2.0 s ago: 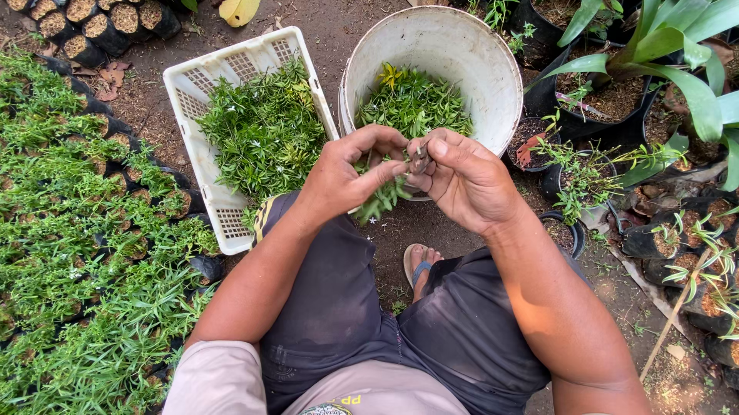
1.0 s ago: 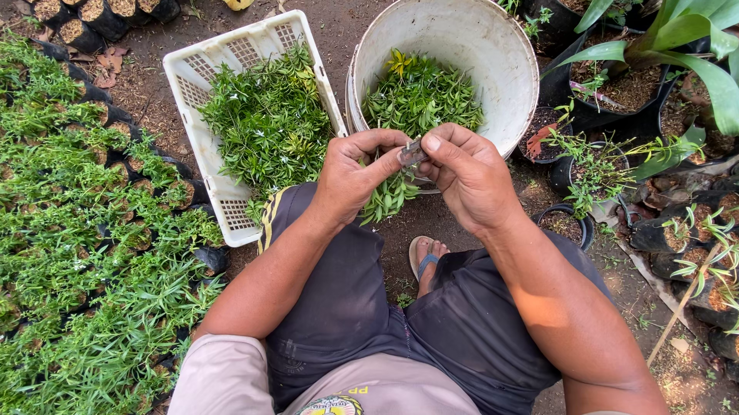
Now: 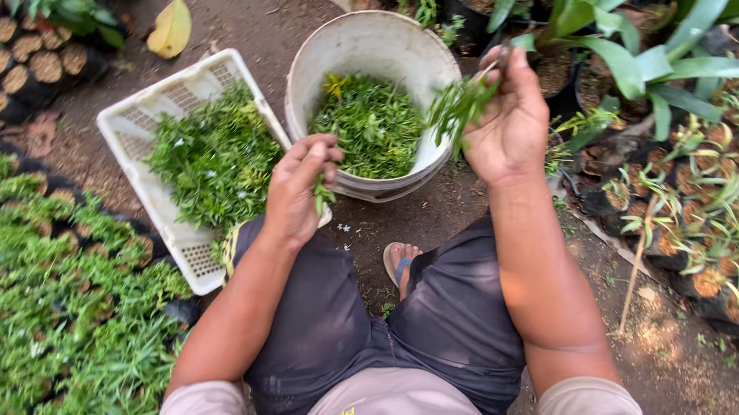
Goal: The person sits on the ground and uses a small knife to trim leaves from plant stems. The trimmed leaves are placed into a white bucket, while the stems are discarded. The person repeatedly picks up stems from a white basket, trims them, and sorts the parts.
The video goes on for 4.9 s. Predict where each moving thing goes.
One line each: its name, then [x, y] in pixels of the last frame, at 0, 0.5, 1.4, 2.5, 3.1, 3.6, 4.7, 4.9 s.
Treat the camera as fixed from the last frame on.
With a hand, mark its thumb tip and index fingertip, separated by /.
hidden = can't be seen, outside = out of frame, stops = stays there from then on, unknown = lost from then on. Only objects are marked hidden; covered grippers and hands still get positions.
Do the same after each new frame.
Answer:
small razor blade: [503, 58] [583, 39] [462, 82] [350, 170] [396, 115] [343, 177] [383, 122] [371, 126]
bushy green sprig: [460, 104] [503, 63] [379, 114] hidden hidden hidden hidden hidden
small green cutting: [322, 194] [321, 195] [335, 174] [343, 202] [352, 204] [352, 201] hidden hidden
left hand: [322, 150]/[335, 139] [319, 162]/[309, 118] [304, 154]/[309, 142] [343, 169]/[347, 159] [356, 176]/[357, 167] [346, 170]/[335, 151] [216, 227]/[221, 221] [182, 204]/[185, 204]
right hand: [515, 58]/[495, 59] [608, 50]/[593, 44] [490, 72]/[487, 65] [368, 157]/[363, 163] [404, 119]/[399, 126] [360, 166]/[353, 166] [395, 115]/[396, 115] [381, 118]/[380, 111]

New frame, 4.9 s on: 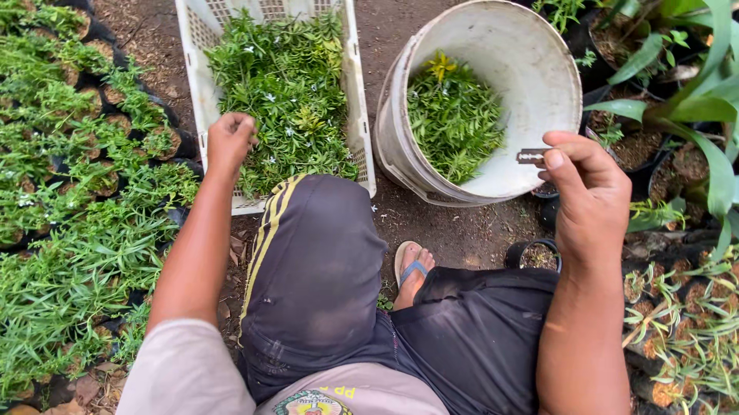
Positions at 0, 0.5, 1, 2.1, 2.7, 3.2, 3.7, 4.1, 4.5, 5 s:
small razor blade: [532, 156] [507, 150] [506, 155] [529, 193] [537, 200] [650, 177] [650, 181] [612, 175] [582, 155] [553, 145]
short leafy sprig: hidden hidden hidden [495, 214] [510, 223] [540, 178] hidden hidden hidden hidden
left hand: [253, 120]/[254, 120] [299, 54]/[297, 41] [267, 18]/[265, 8] [522, 181]/[527, 170] [529, 191]/[537, 181] [546, 149]/[546, 137] [434, 49]/[447, 9] [210, 23]/[213, 18] [239, 45]/[231, 33] [229, 20]/[228, 14]
right hand: [552, 155]/[551, 145] [523, 148]/[526, 139] [522, 154]/[524, 146] [559, 197]/[548, 193] [568, 200]/[556, 199] [678, 189]/[667, 185] [681, 194]/[669, 193] [631, 192]/[616, 203] [604, 165]/[590, 179] [574, 151]/[567, 163]

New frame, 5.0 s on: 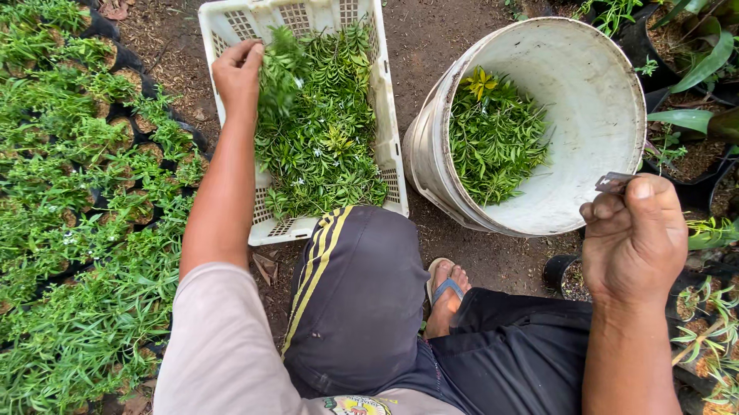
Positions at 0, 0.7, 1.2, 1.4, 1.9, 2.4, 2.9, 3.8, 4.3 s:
small razor blade: [614, 182] [617, 215] [603, 294] [609, 293] [625, 275] [571, 228] [568, 223] [609, 170] [596, 225]
branched leafy stem: [281, 78] [409, 158] [613, 251] [672, 220] [651, 199] [623, 160] [617, 157] [559, 140] [586, 164]
left hand: [259, 47]/[257, 40] [380, 102]/[386, 94] [574, 228]/[585, 217] [570, 233]/[582, 224] [557, 224]/[557, 215] [552, 223]/[555, 209] [550, 222]/[553, 212] [519, 188]/[525, 184] [533, 203]/[540, 199]
right hand: [640, 190]/[630, 202] [648, 220]/[642, 219] [602, 299]/[607, 290] [622, 295]/[633, 283] [643, 281]/[656, 275] [605, 228]/[592, 222] [598, 221]/[584, 221] [617, 171]/[622, 173] [628, 226]/[614, 222]

